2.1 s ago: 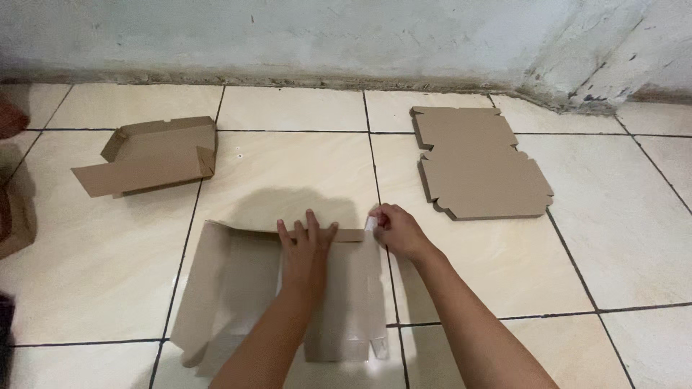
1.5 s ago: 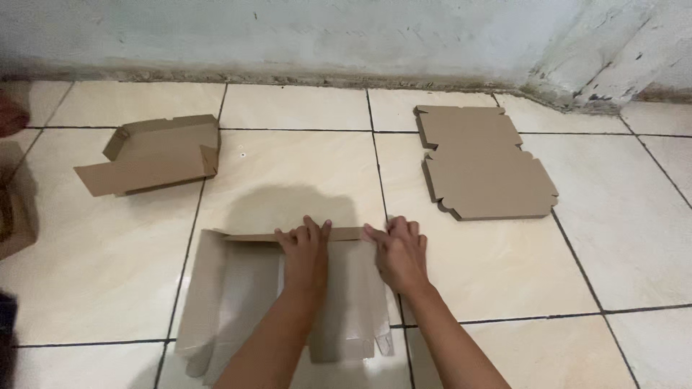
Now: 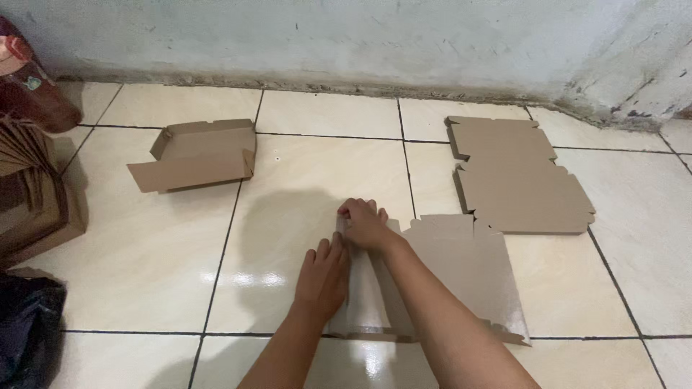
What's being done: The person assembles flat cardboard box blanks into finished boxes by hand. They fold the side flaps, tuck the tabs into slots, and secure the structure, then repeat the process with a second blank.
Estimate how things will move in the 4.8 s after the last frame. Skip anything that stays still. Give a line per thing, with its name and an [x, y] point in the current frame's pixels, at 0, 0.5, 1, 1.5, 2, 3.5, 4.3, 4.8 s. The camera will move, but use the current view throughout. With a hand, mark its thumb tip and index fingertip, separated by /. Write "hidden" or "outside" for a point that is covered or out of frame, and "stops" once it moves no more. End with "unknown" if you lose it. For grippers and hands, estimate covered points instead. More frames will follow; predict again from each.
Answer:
brown cardboard box blank: [422, 279] [421, 277] [424, 277] [415, 284] [421, 290] [410, 290] [382, 288] [378, 292]
left hand: [340, 270]/[342, 248] [339, 273]/[341, 242] [334, 273]/[338, 247] [348, 240]/[348, 226] [357, 256]/[360, 230] [397, 265]/[401, 237] [390, 272]/[387, 240] [385, 261]/[398, 239]
right hand: [348, 230]/[342, 218] [346, 229]/[340, 225] [376, 231]/[371, 220] [381, 238]/[378, 222] [379, 251]/[372, 234] [432, 264]/[421, 244] [423, 236]/[419, 228] [421, 267]/[413, 246]

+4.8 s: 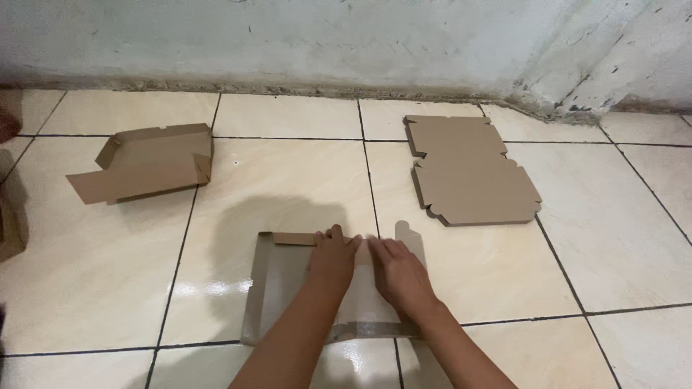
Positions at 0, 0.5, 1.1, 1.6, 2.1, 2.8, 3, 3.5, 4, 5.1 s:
brown cardboard box blank: [339, 289] [333, 292] [302, 280] [299, 281] [297, 282] [293, 285] [299, 235] [280, 226] [322, 171] [318, 218]
left hand: [347, 258]/[358, 235] [347, 277]/[342, 256] [363, 275]/[367, 248] [368, 272]/[376, 247] [363, 276]/[372, 251] [334, 230]/[341, 244] [331, 221]/[336, 221] [333, 237]/[335, 236] [360, 213]/[370, 217] [366, 198]/[373, 204]
right hand: [378, 261]/[370, 241] [399, 255]/[391, 241] [388, 237]/[393, 227] [392, 269]/[385, 260] [407, 270]/[396, 254] [371, 255]/[374, 247] [377, 225]/[373, 207] [359, 261]/[361, 250] [389, 230]/[409, 230] [398, 211]/[391, 151]

